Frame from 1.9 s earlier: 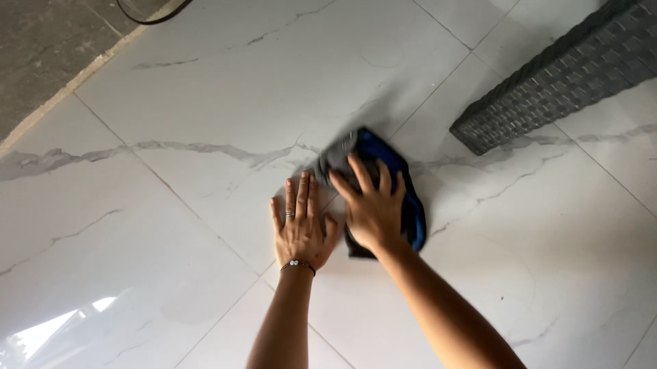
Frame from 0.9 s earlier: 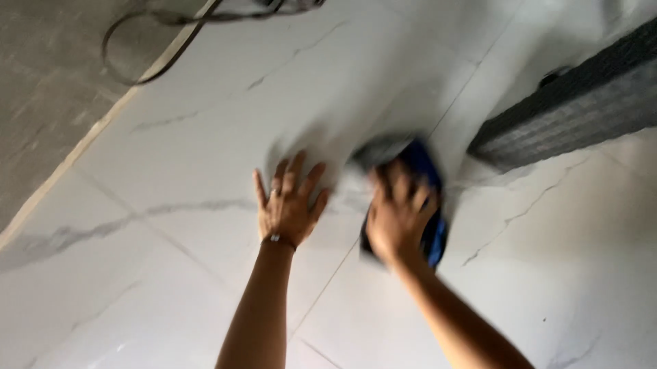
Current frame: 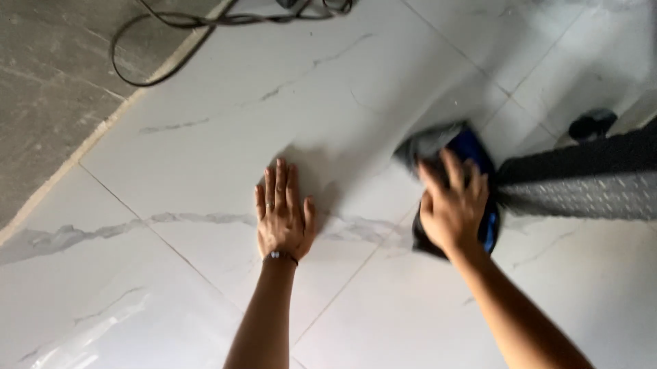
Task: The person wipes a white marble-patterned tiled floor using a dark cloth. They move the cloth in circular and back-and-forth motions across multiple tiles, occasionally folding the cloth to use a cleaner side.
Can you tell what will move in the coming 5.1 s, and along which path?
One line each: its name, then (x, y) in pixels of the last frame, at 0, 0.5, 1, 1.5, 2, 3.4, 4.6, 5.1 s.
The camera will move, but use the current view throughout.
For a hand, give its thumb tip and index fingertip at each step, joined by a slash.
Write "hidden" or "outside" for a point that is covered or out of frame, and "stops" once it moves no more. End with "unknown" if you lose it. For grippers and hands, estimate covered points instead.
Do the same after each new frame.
dark gray and blue cloth: (452, 187) (417, 201) (375, 169) (310, 156) (304, 147) (190, 124) (345, 87) (329, 81)
left hand: (310, 200)/(293, 167) (308, 198)/(293, 165) (318, 182)/(293, 148) (320, 172)/(329, 138) (332, 166)/(331, 143) (211, 130)/(207, 99) (370, 102)/(368, 79) (349, 90)/(351, 73)
right hand: (426, 191)/(414, 169) (392, 207)/(377, 189) (348, 160)/(356, 129) (398, 134)/(414, 108) (400, 134)/(415, 105) (400, 135)/(414, 105) (410, 133)/(432, 101) (432, 134)/(450, 105)

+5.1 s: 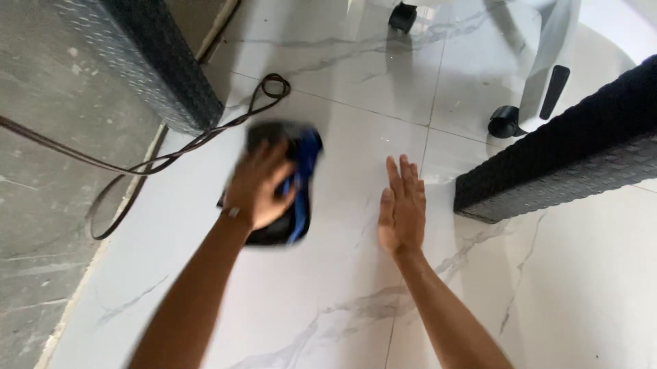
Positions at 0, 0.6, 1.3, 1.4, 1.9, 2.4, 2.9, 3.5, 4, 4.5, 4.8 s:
dark gray and blue cloth: (275, 184) (367, 191) (352, 157) (382, 180) (338, 172) (333, 125) (400, 203) (404, 119) (419, 126) (416, 100) (362, 113)
left hand: (297, 184)/(292, 169) (350, 159)/(351, 147) (298, 148)/(298, 129) (296, 148)/(296, 131) (285, 154)/(291, 129) (293, 139)/(277, 108) (282, 151)/(281, 134) (304, 133)/(304, 118) (315, 122)/(311, 91) (318, 116)/(313, 80) (310, 101)/(305, 77)
right hand: (389, 191)/(390, 160) (350, 199)/(368, 161) (311, 173)/(325, 156) (345, 185)/(351, 168) (317, 187)/(304, 172) (313, 136)/(317, 126) (375, 217)/(370, 196) (376, 120)/(380, 99) (393, 123)/(407, 102) (382, 105)/(391, 83) (340, 120)/(337, 102)

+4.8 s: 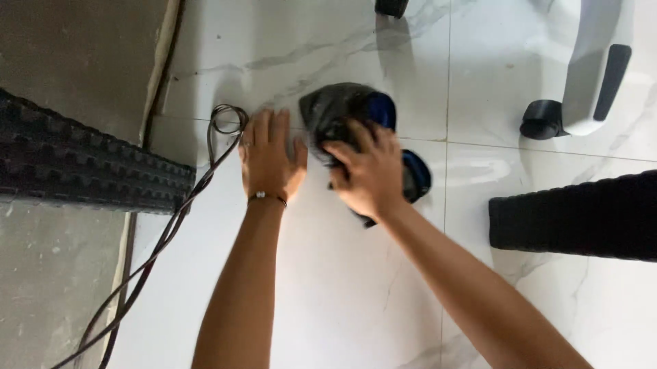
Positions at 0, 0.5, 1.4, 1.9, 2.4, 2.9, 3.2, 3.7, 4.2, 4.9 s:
dark gray and blue cloth: (363, 149) (355, 131) (516, 71) (507, 93) (478, 174) (463, 178) (442, 123) (399, 114) (415, 37) (299, 58)
left hand: (296, 137)/(284, 111) (291, 123)/(278, 95) (301, 129)/(289, 97) (300, 127)/(291, 94) (298, 119)/(292, 83) (299, 120)/(294, 82) (301, 118)/(291, 80) (292, 105)/(276, 69) (301, 103)/(278, 60) (268, 130)/(248, 100)
right hand: (337, 161)/(329, 141) (340, 151)/(330, 129) (486, 56)/(504, 40) (482, 81)/(498, 60) (457, 170)/(469, 140) (440, 168)/(461, 140) (407, 115)/(426, 92) (367, 114)/(379, 107) (382, 37)/(399, 15) (276, 82)/(267, 57)

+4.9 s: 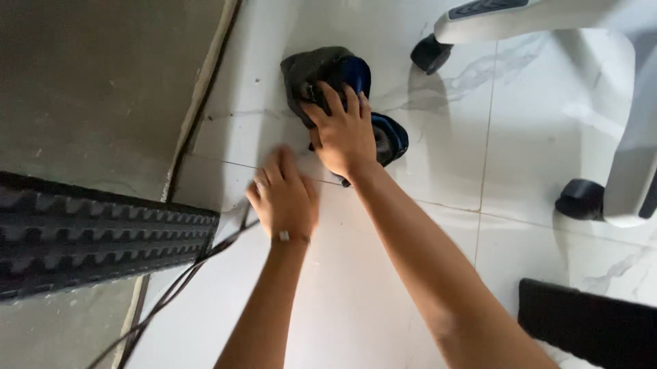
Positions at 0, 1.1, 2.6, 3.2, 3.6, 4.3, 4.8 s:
dark gray and blue cloth: (341, 111) (306, 122) (296, 145) (263, 201) (273, 138) (276, 76) (292, 117)
dark looped power cable: (197, 264) (198, 272) (330, 213) stops
left hand: (301, 180)/(285, 150) (302, 212)/(299, 197) (271, 114)/(265, 95) (290, 236)/(278, 208) (311, 163)/(295, 129) (311, 86)/(290, 65) (325, 140)/(311, 112)
right hand: (315, 131)/(309, 108) (292, 151)/(278, 144) (255, 166)/(257, 132) (368, 142)/(363, 114) (374, 139)/(370, 111) (384, 139)/(376, 109) (382, 136)/(379, 102)

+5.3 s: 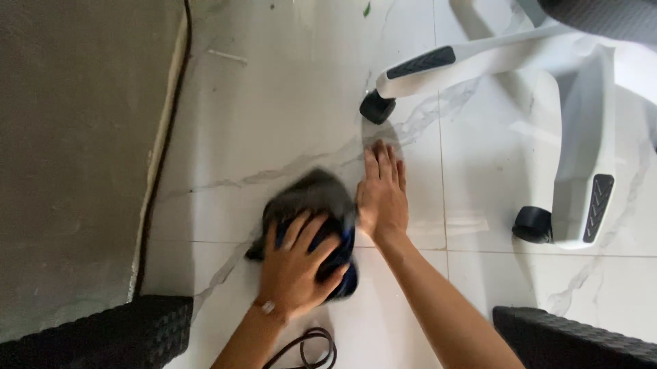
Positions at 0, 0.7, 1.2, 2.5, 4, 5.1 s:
dark gray and blue cloth: (308, 236) (308, 158) (321, 195) (486, 115) (483, 182) (264, 130)
left hand: (343, 258)/(333, 231) (335, 172)/(332, 157) (256, 178)/(251, 154) (261, 182)/(256, 150) (262, 178)/(254, 145) (249, 169)/(233, 150)
right hand: (362, 182)/(367, 148) (368, 166)/(373, 138) (321, 190)/(317, 159) (462, 105)/(482, 81) (448, 185)/(480, 159) (246, 151)/(234, 121)

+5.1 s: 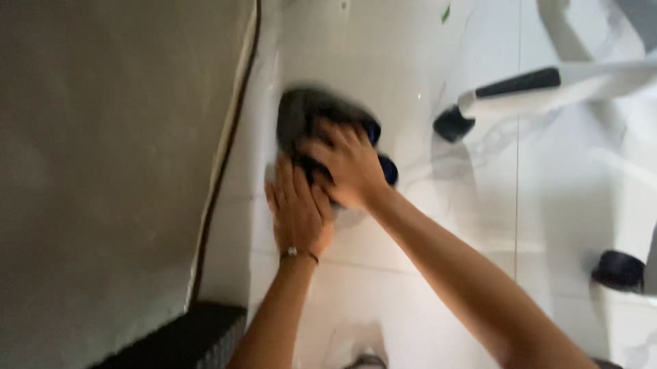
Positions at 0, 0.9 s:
dark gray and blue cloth: (334, 141) (439, 66)
left hand: (317, 182)/(301, 160) (313, 140)/(300, 105)
right hand: (312, 161)/(305, 131) (406, 76)/(413, 40)

